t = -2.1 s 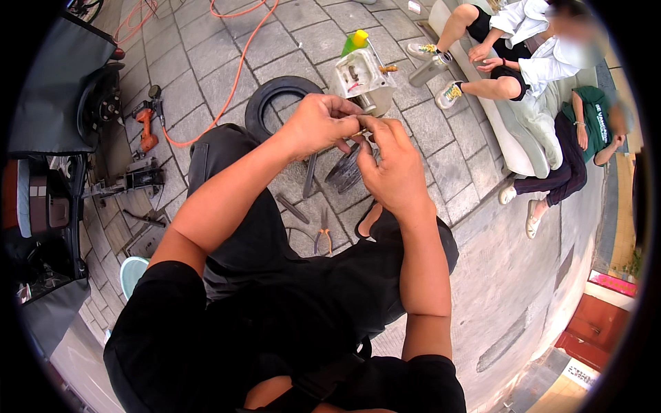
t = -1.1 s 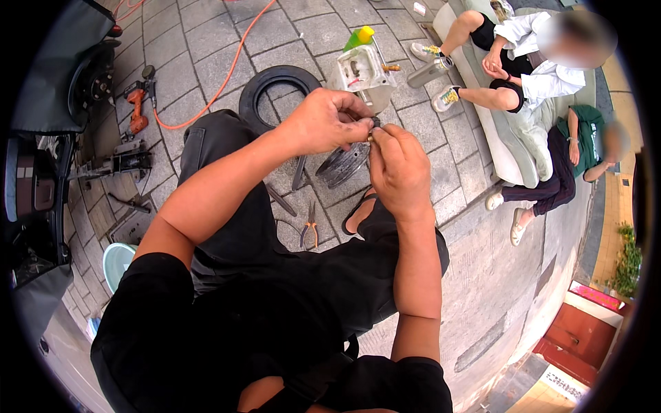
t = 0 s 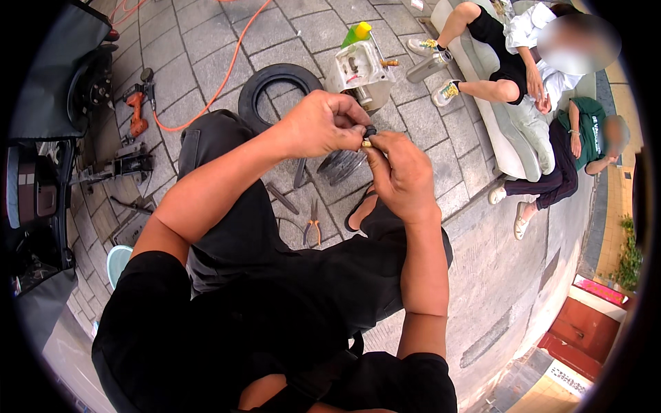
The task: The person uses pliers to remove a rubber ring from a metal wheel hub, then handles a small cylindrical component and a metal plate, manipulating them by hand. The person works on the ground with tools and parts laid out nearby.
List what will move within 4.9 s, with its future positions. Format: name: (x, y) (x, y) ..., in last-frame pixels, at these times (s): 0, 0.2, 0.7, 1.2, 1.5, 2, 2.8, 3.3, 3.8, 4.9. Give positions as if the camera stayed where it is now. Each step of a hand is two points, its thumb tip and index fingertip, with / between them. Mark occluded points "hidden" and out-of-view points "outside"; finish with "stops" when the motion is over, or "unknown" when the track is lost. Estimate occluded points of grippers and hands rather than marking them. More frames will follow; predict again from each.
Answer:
brass tire valve stem with black rubber base: (369, 135) (373, 135) (382, 129) (382, 129) (375, 134) (370, 139) (381, 131) (382, 127) (383, 120) (380, 130)
left hand: (362, 136)/(365, 128) (366, 136)/(368, 128) (371, 131)/(373, 121) (367, 129)/(374, 122) (367, 133)/(369, 125) (362, 140)/(364, 131) (369, 135)/(371, 126) (369, 133)/(371, 121) (369, 128)/(370, 114) (370, 129)/(371, 124)
right hand: (370, 152)/(375, 141) (373, 149)/(380, 141) (378, 141)/(385, 139) (377, 143)/(385, 138) (375, 151)/(379, 143) (374, 157)/(375, 147) (379, 144)/(387, 140) (396, 132)/(396, 136) (404, 123)/(393, 126) (379, 139)/(383, 131)

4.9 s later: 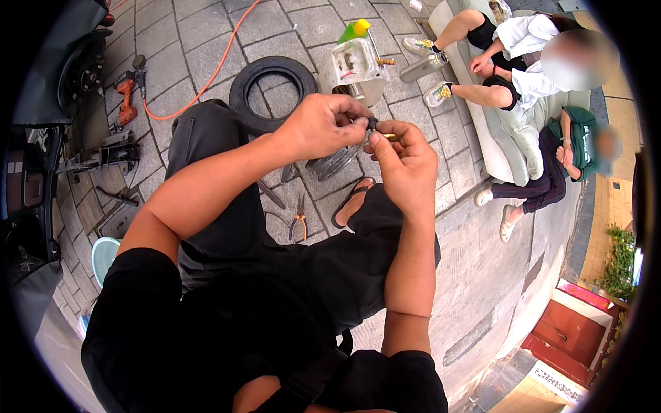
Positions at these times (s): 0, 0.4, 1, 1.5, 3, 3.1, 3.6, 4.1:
brass tire valve stem with black rubber base: (375, 127) (372, 129) (372, 116) (373, 117) (376, 110) (375, 110) (368, 120) (365, 122)
right hand: (374, 136)/(377, 128) (373, 142)/(377, 138) (385, 125)/(380, 121) (380, 127)/(380, 120) (393, 116)/(385, 112) (392, 115)/(385, 112) (371, 131)/(374, 124) (369, 137)/(372, 130)

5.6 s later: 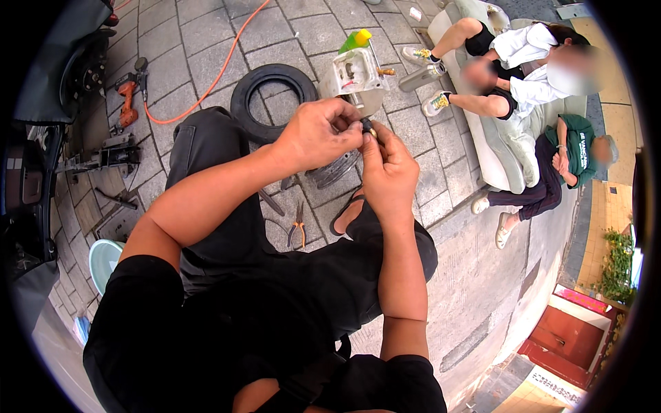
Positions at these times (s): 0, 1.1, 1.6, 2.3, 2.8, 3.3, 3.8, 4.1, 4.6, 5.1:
left hand: (356, 130)/(354, 122) (353, 130)/(353, 119) (354, 129)/(353, 115) (357, 129)/(350, 116) (357, 131)/(350, 115) (363, 123)/(368, 113) (360, 127)/(365, 114) (360, 128)/(365, 114) (359, 126)/(365, 114) (357, 121)/(362, 107)
right hand: (367, 139)/(371, 126) (360, 138)/(363, 122) (364, 131)/(364, 119) (368, 126)/(361, 118) (366, 125)/(363, 119) (377, 128)/(379, 116) (375, 129)/(376, 117) (374, 128)/(372, 116) (371, 128)/(367, 117) (362, 130)/(371, 112)

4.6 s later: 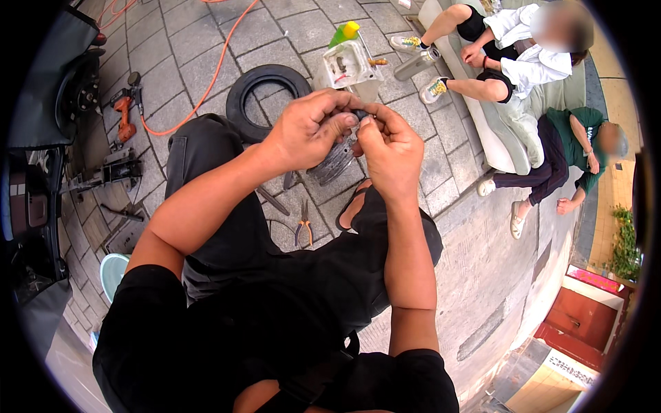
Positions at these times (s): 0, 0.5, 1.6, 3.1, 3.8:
left hand: (351, 120)/(356, 107) (348, 116)/(353, 101) (349, 106)/(354, 102) (348, 117)/(354, 106) (346, 107)/(355, 97)

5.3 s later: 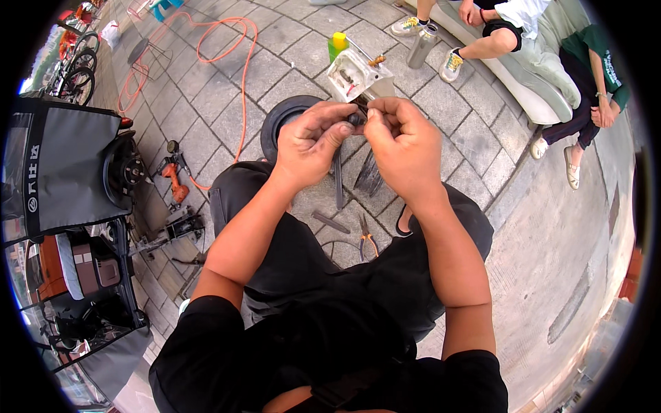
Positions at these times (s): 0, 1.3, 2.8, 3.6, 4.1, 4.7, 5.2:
brass tire valve stem with black rubber base: (357, 119) (360, 123) (363, 118) (360, 129) (361, 124) (361, 126) (359, 137)
left hand: (349, 130)/(352, 111) (343, 126)/(342, 121) (348, 133)/(339, 111) (347, 138)/(353, 121) (349, 136)/(356, 118) (346, 130)/(352, 118) (352, 144)/(356, 131)
right hand: (372, 117)/(373, 115) (357, 133)/(362, 120) (366, 129)/(369, 110) (365, 137)/(367, 124) (373, 116)/(365, 119) (359, 137)/(364, 121) (366, 143)/(368, 132)

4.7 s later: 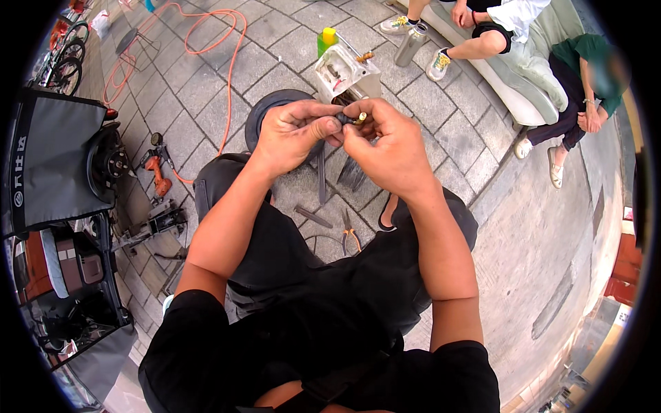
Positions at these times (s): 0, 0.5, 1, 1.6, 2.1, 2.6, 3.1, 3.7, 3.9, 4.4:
brass tire valve stem with black rubber base: (348, 119) (346, 129) (351, 116) (348, 126) (354, 113) (349, 105) stops
left hand: (333, 123)/(339, 111) (339, 137)/(343, 123) (338, 128)/(339, 104) (341, 135)/(346, 118) (340, 120)/(342, 96) (338, 117)/(340, 93) stops
right hand: (346, 130)/(351, 114) (352, 135)/(354, 126) (354, 125)/(358, 108) (355, 128)/(355, 121) (367, 108)/(357, 104) (361, 117)/(356, 99) (343, 127)/(354, 100) (352, 125)/(357, 107) (352, 122)/(355, 97) (357, 118)/(354, 103)

